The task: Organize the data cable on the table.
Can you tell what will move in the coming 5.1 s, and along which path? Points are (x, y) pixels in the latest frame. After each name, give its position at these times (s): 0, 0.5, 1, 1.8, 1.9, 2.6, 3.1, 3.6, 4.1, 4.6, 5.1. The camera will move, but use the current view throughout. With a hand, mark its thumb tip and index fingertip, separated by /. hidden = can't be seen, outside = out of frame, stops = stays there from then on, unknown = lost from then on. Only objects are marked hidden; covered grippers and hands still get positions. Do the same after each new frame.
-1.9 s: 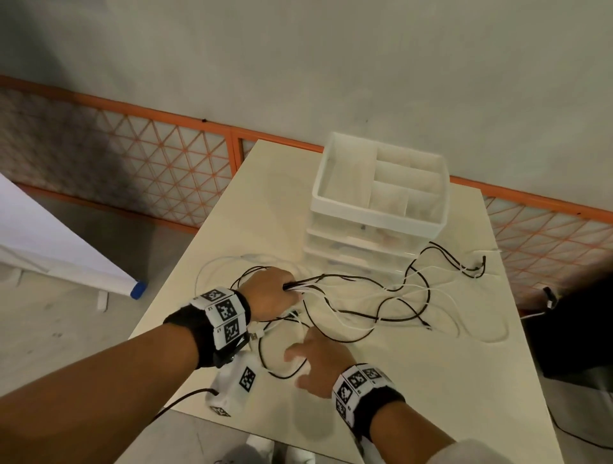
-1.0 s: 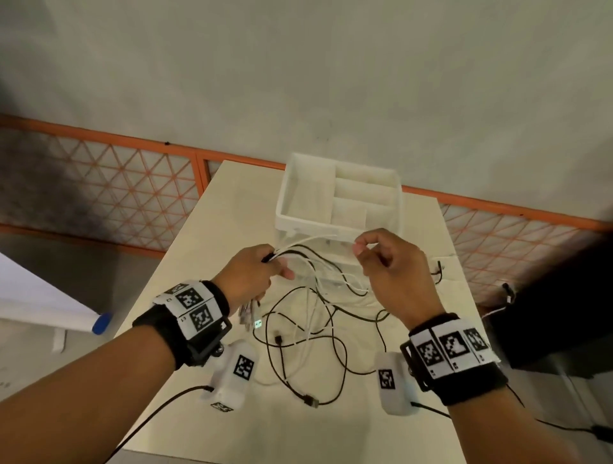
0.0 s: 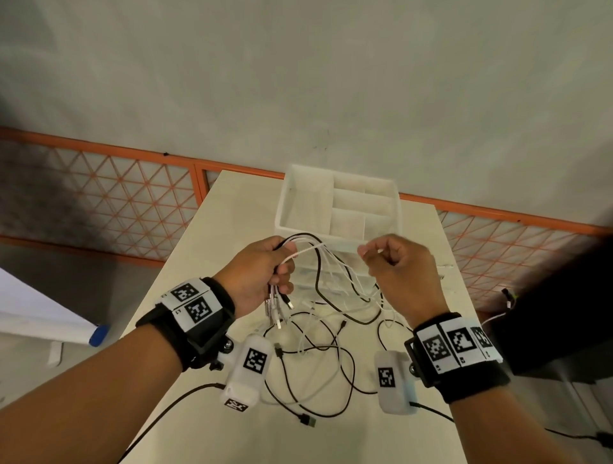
bundle of black and white cables: (321, 273) (328, 278) (329, 280) (332, 282) (332, 282) (342, 283) (349, 275) (349, 271) (348, 287) (344, 296) (334, 304)
white data cable: (330, 247) (343, 236) (344, 266) (359, 224) (367, 225) (396, 229) hidden hidden hidden hidden hidden
left hand: (294, 246)/(297, 256) (300, 257)/(308, 266) (288, 257)/(291, 271) (297, 258)/(300, 272) (298, 260)/(300, 272) (301, 251)/(296, 275) (340, 248)/(310, 276) (288, 278)/(289, 294) (334, 273)/(331, 284) (290, 283)/(286, 306) (323, 297)/(322, 313)
right hand: (364, 247)/(363, 257) (365, 207)/(360, 213) (411, 243)/(417, 254) (405, 217)/(406, 223) (415, 212)/(415, 220) (439, 217)/(434, 215) (335, 291)/(346, 301) (420, 280)/(431, 268) (335, 305)/(341, 298) (390, 308)/(398, 299) (315, 308)/(324, 316)

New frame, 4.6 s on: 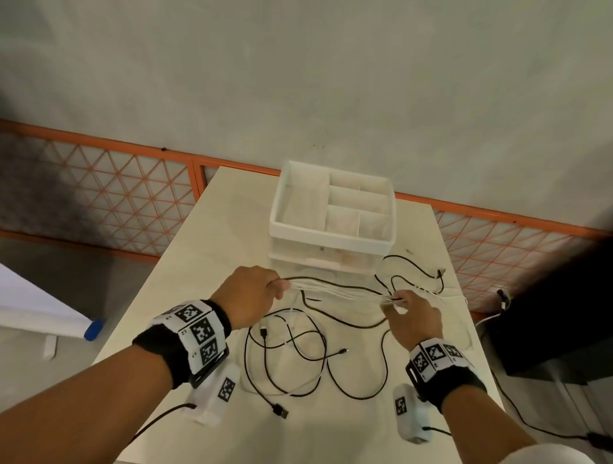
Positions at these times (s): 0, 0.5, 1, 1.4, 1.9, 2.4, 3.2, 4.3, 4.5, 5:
bundle of black and white cables: (337, 292) (327, 299) (321, 289) (318, 282) (325, 280) (327, 288) (333, 287) (335, 282) (336, 282) (335, 274)
white data cable: (292, 389) (292, 389) (292, 389) (292, 389) (276, 347) (344, 213) (356, 236) (364, 214) (370, 208) (376, 261)
left hand: (283, 278)/(279, 301) (315, 292)/(315, 308) (260, 275)/(266, 297) (259, 256)/(255, 281) (277, 260)/(272, 277) (288, 273)/(284, 288) (300, 274)/(300, 288) (298, 259)/(301, 272) (295, 264)/(296, 278) (297, 233)/(293, 255)
right hand: (384, 305)/(391, 297) (308, 304)/(317, 311) (324, 320)/(333, 285) (294, 312)/(309, 273) (267, 314)/(272, 298) (385, 208)/(384, 187) (387, 216)/(389, 217) (401, 207)/(404, 217) (416, 213)/(418, 223) (428, 283)/(429, 293)

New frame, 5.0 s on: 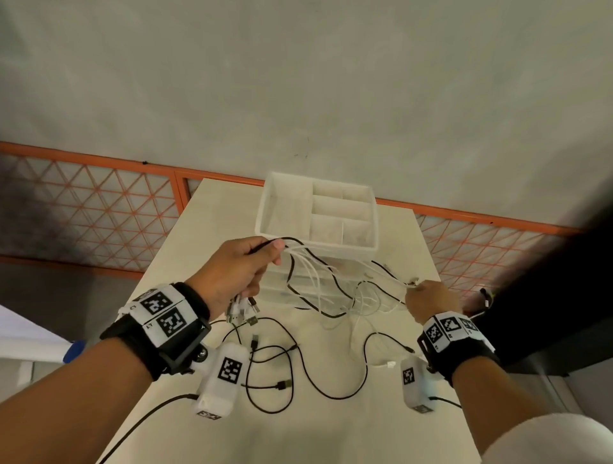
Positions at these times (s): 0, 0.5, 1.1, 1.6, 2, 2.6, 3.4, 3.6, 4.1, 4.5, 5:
bundle of black and white cables: (321, 282) (317, 287) (325, 281) (331, 278) (321, 303) (315, 315) (308, 307) (293, 296) (302, 286) (309, 290) (318, 290)
white data cable: (359, 268) (384, 251) hidden hidden hidden hidden hidden hidden hidden hidden hidden
black data cable: (328, 394) (328, 394) (328, 394) (328, 394) (328, 394) (328, 394) (300, 384) (297, 379) (306, 384) (312, 381) (361, 289)
left hand: (282, 244)/(278, 265) (277, 248)/(271, 272) (322, 246)/(298, 283) (260, 288)/(248, 319) (287, 280)/(278, 311) (259, 323)/(257, 339) (257, 306)/(256, 316) (279, 294)/(283, 302) (291, 280)/(295, 290) (315, 301)/(302, 305) (296, 271)/(292, 276)
right hand: (412, 286)/(414, 296) (418, 210)/(409, 196) (308, 304)/(313, 307) (389, 267)/(392, 253) (335, 315)/(341, 270) (327, 340)/(332, 300) (298, 345)/(292, 337) (296, 322)/(296, 311) (293, 325)/(300, 315) (303, 306)/(308, 300) (385, 295)/(383, 309)

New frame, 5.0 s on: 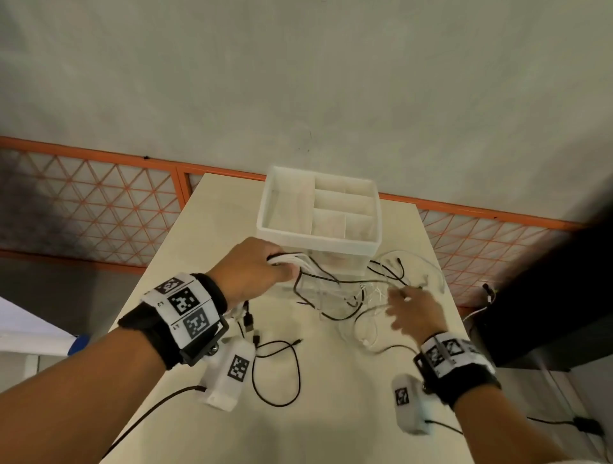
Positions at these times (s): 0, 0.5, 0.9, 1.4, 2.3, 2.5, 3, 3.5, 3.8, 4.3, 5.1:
bundle of black and white cables: (321, 285) (324, 289) (321, 289) (315, 314) (313, 319) (315, 319) (308, 299) (320, 289) (320, 285) (320, 284) (324, 301)
black data cable: (364, 283) (329, 281) hidden hidden hidden hidden hidden hidden hidden hidden hidden
black data cable: (277, 371) (277, 371) (277, 371) (277, 371) (280, 374) (284, 372) (277, 337) (334, 301) (347, 256) (364, 215) (348, 221)
left hand: (298, 265)/(294, 270) (287, 273)/(275, 287) (312, 289)/(310, 293) (265, 292)/(252, 322) (270, 317)/(251, 323) (271, 319)/(250, 324) (276, 296)/(272, 307) (297, 262)/(290, 280) (282, 247)/(276, 263) (269, 236)/(258, 256) (274, 276)/(268, 292)
right hand: (388, 289)/(386, 304) (386, 295)/(384, 265) (325, 325)/(329, 332) (338, 333)/(347, 290) (308, 397)/(308, 391) (309, 394)/(307, 387) (294, 337)/(293, 344) (349, 265)/(357, 287) (394, 261)/(392, 279) (401, 249)/(387, 273) (396, 224)/(379, 252)

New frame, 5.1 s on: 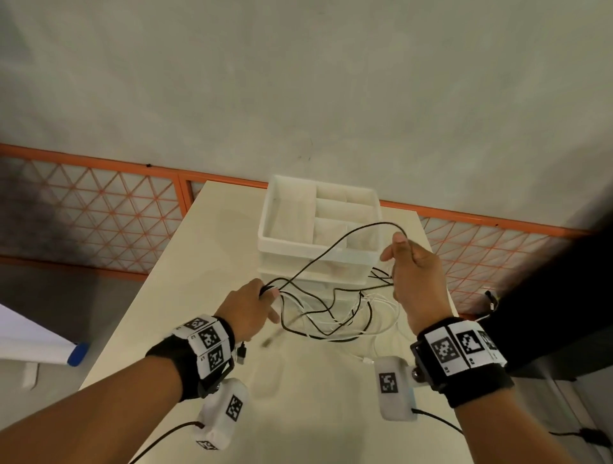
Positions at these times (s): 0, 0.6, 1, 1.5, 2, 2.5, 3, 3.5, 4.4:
bundle of black and white cables: (326, 311) (325, 293) (326, 292) (307, 328) (317, 305) (310, 292) (314, 304) (319, 303) (318, 293)
black data cable: (350, 234) (379, 267) hidden hidden hidden hidden hidden hidden hidden
left hand: (275, 286)/(269, 301) (281, 247)/(282, 271) (322, 272)/(297, 301) (285, 311)/(270, 332) (295, 311)/(305, 317) (287, 247)/(310, 284) (299, 269)/(314, 293) (322, 263)/(318, 289) (301, 268)/(305, 279)
right hand: (398, 234)/(381, 262) (409, 291)/(394, 280) (297, 308)/(295, 263) (299, 357)/(301, 289) (306, 318)/(293, 294) (317, 287)/(304, 275) (296, 308)/(299, 291) (301, 305)/(303, 291) (307, 291)/(304, 280)

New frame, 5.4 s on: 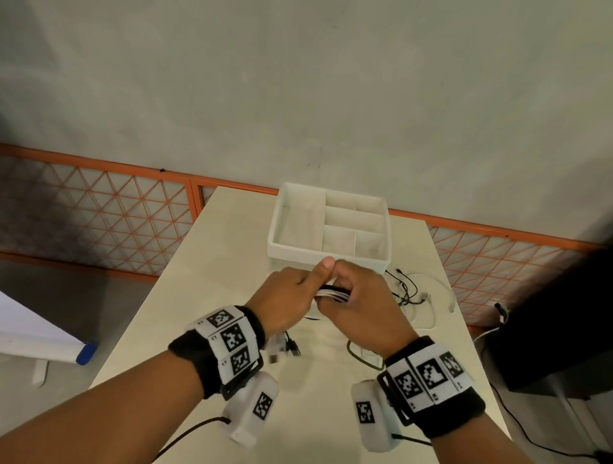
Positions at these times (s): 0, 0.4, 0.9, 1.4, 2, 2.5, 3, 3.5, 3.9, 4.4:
bundle of black and white cables: (331, 293) (327, 277) (327, 285) (342, 263) (332, 264) (316, 256) (311, 270) (310, 280) (303, 262) (339, 258)
left hand: (333, 258)/(327, 311) (308, 257)/(286, 302) (317, 261)/(300, 299) (297, 217)/(292, 250) (264, 203)/(267, 234) (240, 182)/(245, 207) (257, 199)/(260, 227) (275, 214)/(275, 246) (251, 191)/(241, 225) (334, 235)/(317, 266)
right hand: (320, 297)/(311, 288) (350, 283)/(345, 269) (344, 286)/(329, 286) (400, 320)/(403, 329) (414, 312)/(411, 314) (395, 335)/(404, 337) (391, 329)/(418, 283) (394, 287)/(410, 269) (397, 339)/(411, 294) (323, 262)/(321, 247)

